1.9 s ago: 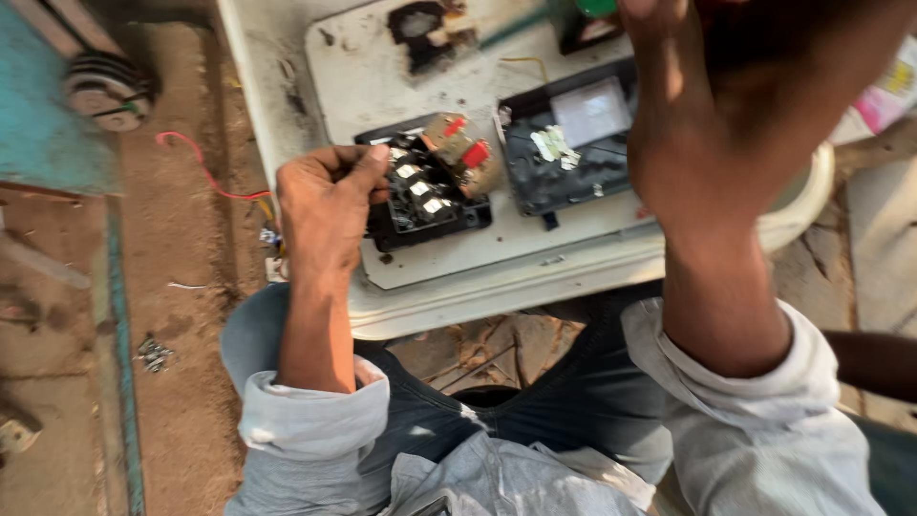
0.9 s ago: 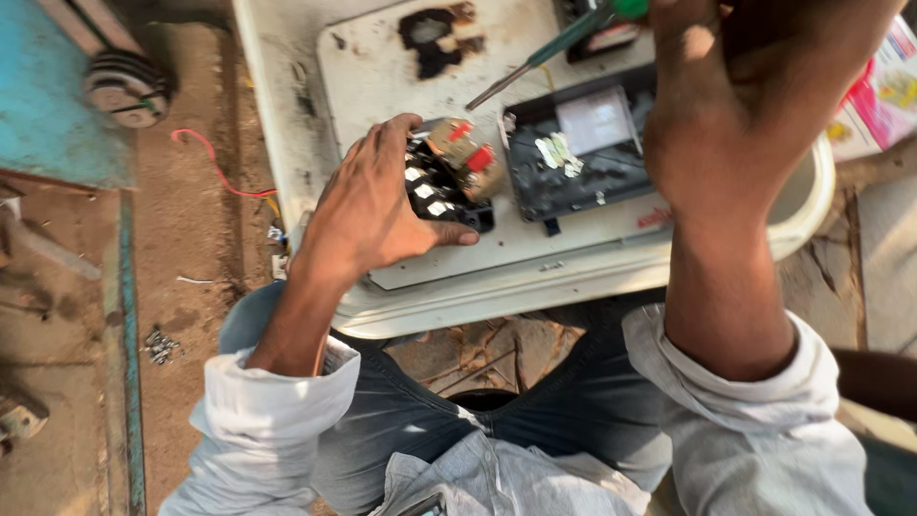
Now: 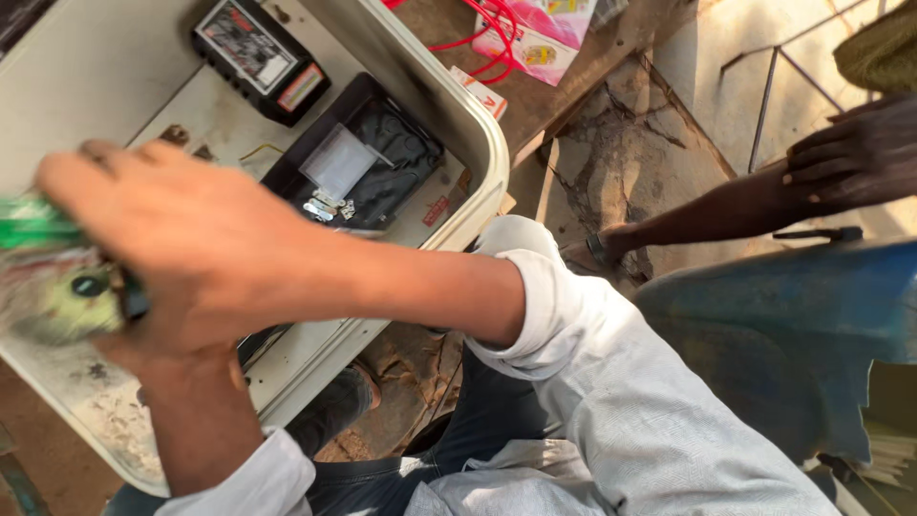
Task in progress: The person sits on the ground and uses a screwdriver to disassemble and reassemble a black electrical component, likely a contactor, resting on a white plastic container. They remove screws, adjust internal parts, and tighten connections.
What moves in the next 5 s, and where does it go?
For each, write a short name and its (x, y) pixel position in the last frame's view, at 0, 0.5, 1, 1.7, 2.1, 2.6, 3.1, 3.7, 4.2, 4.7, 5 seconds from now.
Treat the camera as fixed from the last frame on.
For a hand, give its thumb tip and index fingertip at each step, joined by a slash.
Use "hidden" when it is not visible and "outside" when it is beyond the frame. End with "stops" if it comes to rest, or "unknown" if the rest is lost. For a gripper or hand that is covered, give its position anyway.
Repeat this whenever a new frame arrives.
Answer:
green-handled screwdriver: (32, 225) (49, 235) (257, 228) (149, 390) (200, 353) (227, 344) (232, 341) (204, 325) (148, 324) (151, 345) (147, 353)
black contactor with red button: (79, 294) (165, 304) (234, 282) (177, 285) (212, 277) (192, 277) (195, 274) (210, 295) stops
left hand: (65, 210)/(133, 169) (80, 280)/(117, 249) (25, 323)/(68, 288) outside/(6, 324) (123, 354)/(121, 284) (139, 341)/(158, 283) (97, 348)/(149, 280) (151, 348)/(130, 311) (111, 373)/(127, 342) (113, 380)/(128, 353) (130, 381)/(140, 346)
right hand: (117, 330)/(28, 170) (110, 351)/(54, 192) (255, 258)/(228, 221) (163, 403)/(101, 384) (185, 386)/(160, 348) (194, 368)/(204, 341) (197, 379)/(205, 339) (168, 362)/(155, 313) (109, 377)/(85, 355) (117, 398)/(87, 389) (113, 400)/(83, 386)

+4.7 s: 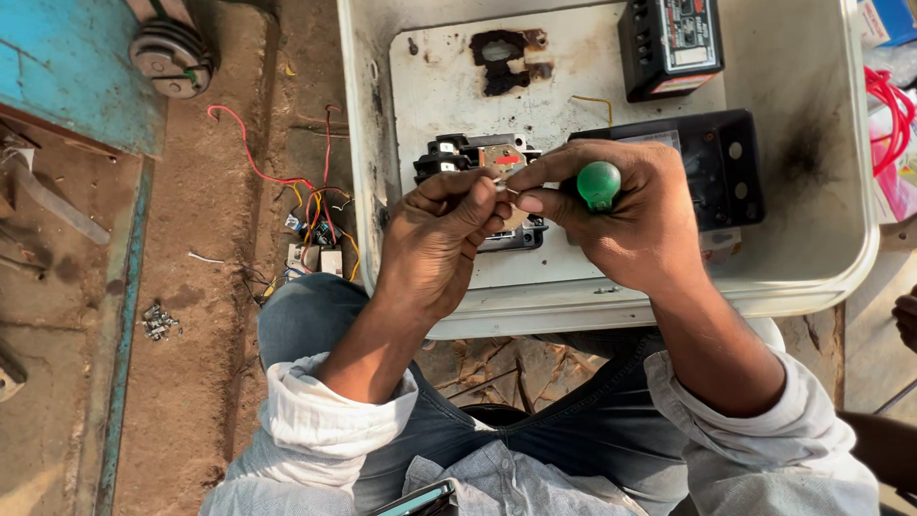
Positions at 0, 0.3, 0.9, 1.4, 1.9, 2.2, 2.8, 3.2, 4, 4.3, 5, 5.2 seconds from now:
green-handled screwdriver: (598, 186) (578, 189) (542, 130) (609, 102) (622, 108) (616, 107) (620, 115) (523, 185) (522, 203) (516, 201) (519, 197) (515, 207)
small silver terminal screw: (503, 186) (504, 191) (477, 190) (459, 190) (461, 194) (458, 192) hidden hidden (467, 194) stops
left hand: (477, 187)/(487, 176) (494, 197)/(502, 178) (467, 170)/(458, 148) (452, 194)/(451, 176) (456, 200)/(454, 179) (453, 200)/(452, 180) (459, 194)/(454, 180) (462, 193)/(459, 176) (460, 199)/(461, 176) (459, 206)/(462, 183) (465, 207)/(457, 180) (465, 210)/(457, 180)
right hand: (521, 202)/(518, 180) (508, 201)/(513, 177) (463, 153)/(474, 134) (604, 71)/(632, 41) (621, 98)/(780, 28) (624, 93)/(800, 23) (624, 118)/(810, 80) (503, 198)/(481, 169) (489, 207)/(473, 180) (484, 211)/(481, 187) (493, 217)/(478, 188) (490, 214)/(489, 192)

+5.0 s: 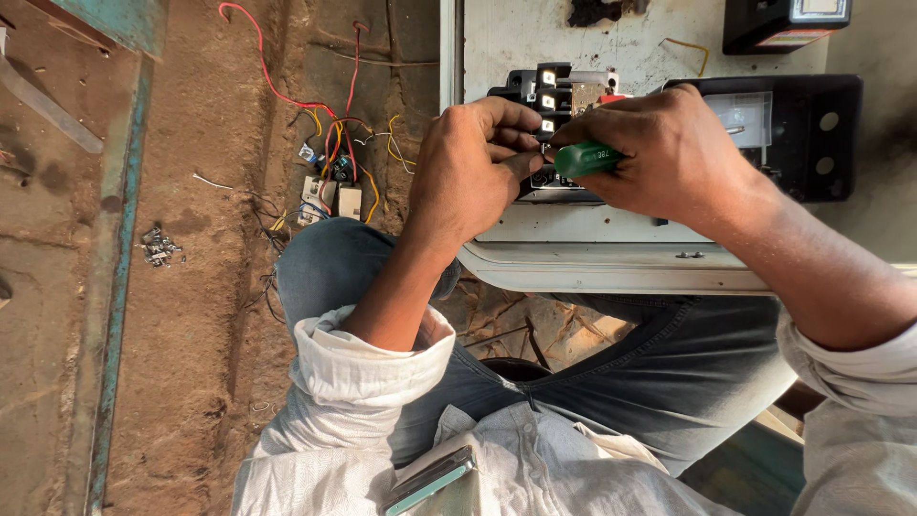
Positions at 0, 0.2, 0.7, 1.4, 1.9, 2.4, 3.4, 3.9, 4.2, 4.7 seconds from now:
green-handled screwdriver: (609, 155) (601, 166) (595, 156) (605, 138) (613, 137) (601, 148) (699, 194) outside (671, 451) (635, 386)
left hand: (541, 161)/(536, 127) (540, 164)/(535, 128) (539, 167)/(536, 130) (539, 160)/(542, 137) (545, 156)/(539, 136) (556, 150)/(541, 133) (541, 131)/(571, 140) (812, 413)/(766, 382) (648, 474)/(638, 461) (528, 333)/(543, 330)
right hand: (572, 175)/(563, 139) (569, 171)/(574, 146) (570, 157)/(582, 147) (554, 153)/(569, 131) (559, 160)/(563, 132) (596, 154)/(571, 125) (670, 189)/(654, 138) outside (706, 483)/(690, 434) (638, 406)/(637, 351)

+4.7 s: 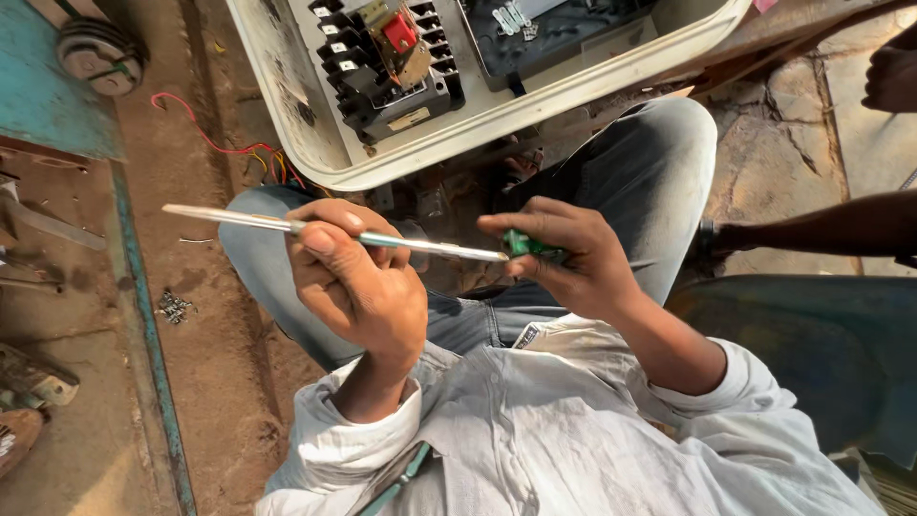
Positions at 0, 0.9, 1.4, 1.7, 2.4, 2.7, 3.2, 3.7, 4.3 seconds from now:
green-handled screwdriver: (480, 254) (441, 212) outside outside (304, 98) (329, 70) outside outside outside
black contactor with red button: (390, 60) (390, 60) (390, 60) (390, 60) (353, 48) (372, 34) stops
small silver terminal screw: hidden hidden hidden (284, 14) (299, 10) (306, 9) hidden hidden hidden
left hand: (311, 232)/(355, 230) (341, 182)/(392, 204) (196, 34)/outside (281, 26)/outside (297, 28)/(308, 15) (296, 1)/(304, 5) (366, 44)/(347, 16) (359, 41)/(341, 8) (349, 46)/(337, 22)
right hand: (513, 276)/(499, 225) (472, 221)/(452, 184) outside outside (340, 132)/(353, 87) (352, 92)/(371, 53) (383, 37)/(383, 6) (363, 13)/(369, 2) (343, 24)/(350, 22)

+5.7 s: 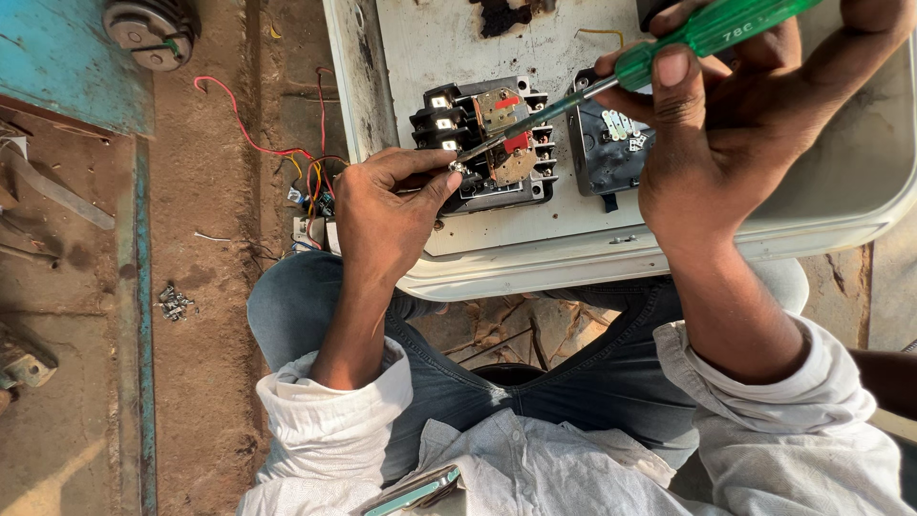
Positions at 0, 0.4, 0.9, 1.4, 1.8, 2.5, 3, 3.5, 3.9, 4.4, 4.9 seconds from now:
green-handled screwdriver: (616, 77) (608, 88) (601, 86) (605, 88) (602, 97) (597, 100) (595, 106) (589, 95) (589, 83) (596, 81) (598, 82)
right hand: (666, 65)/outside (660, 63)/outside (652, 64)/outside (651, 65)/outside (656, 67)/outside (657, 61)/outside (649, 63)/outside (640, 72)/outside (625, 69)/outside (632, 61)/outside (667, 51)/outside

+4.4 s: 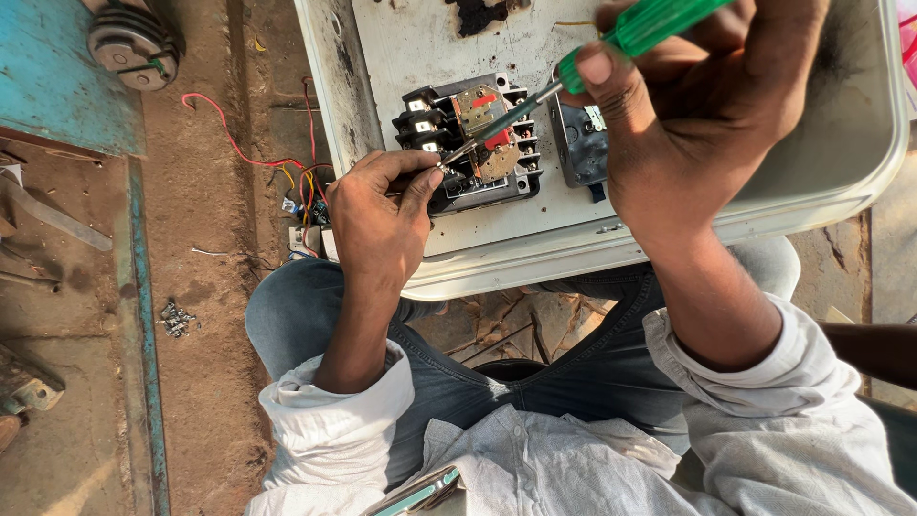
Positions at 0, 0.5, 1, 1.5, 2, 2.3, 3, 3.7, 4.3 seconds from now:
green-handled screwdriver: (563, 80) (565, 81) (567, 71) (565, 75) (570, 92) (572, 83) (770, 31) (704, 66) (675, 79)
left hand: (441, 172)/(434, 156) (437, 170)/(431, 151) (436, 174)/(429, 149) (438, 184)/(424, 152) (443, 184)/(428, 153) (443, 184)/(429, 156) (442, 179)/(424, 147) (440, 177)/(409, 140) (445, 140)/(420, 131)
right hand: (599, 58)/outside (630, 46)/outside (672, 36)/outside (705, 31)/outside (689, 23)/outside (729, 18)/(738, 3) (649, 24)/outside (620, 125)/(609, 110) (588, 134)/(575, 101)

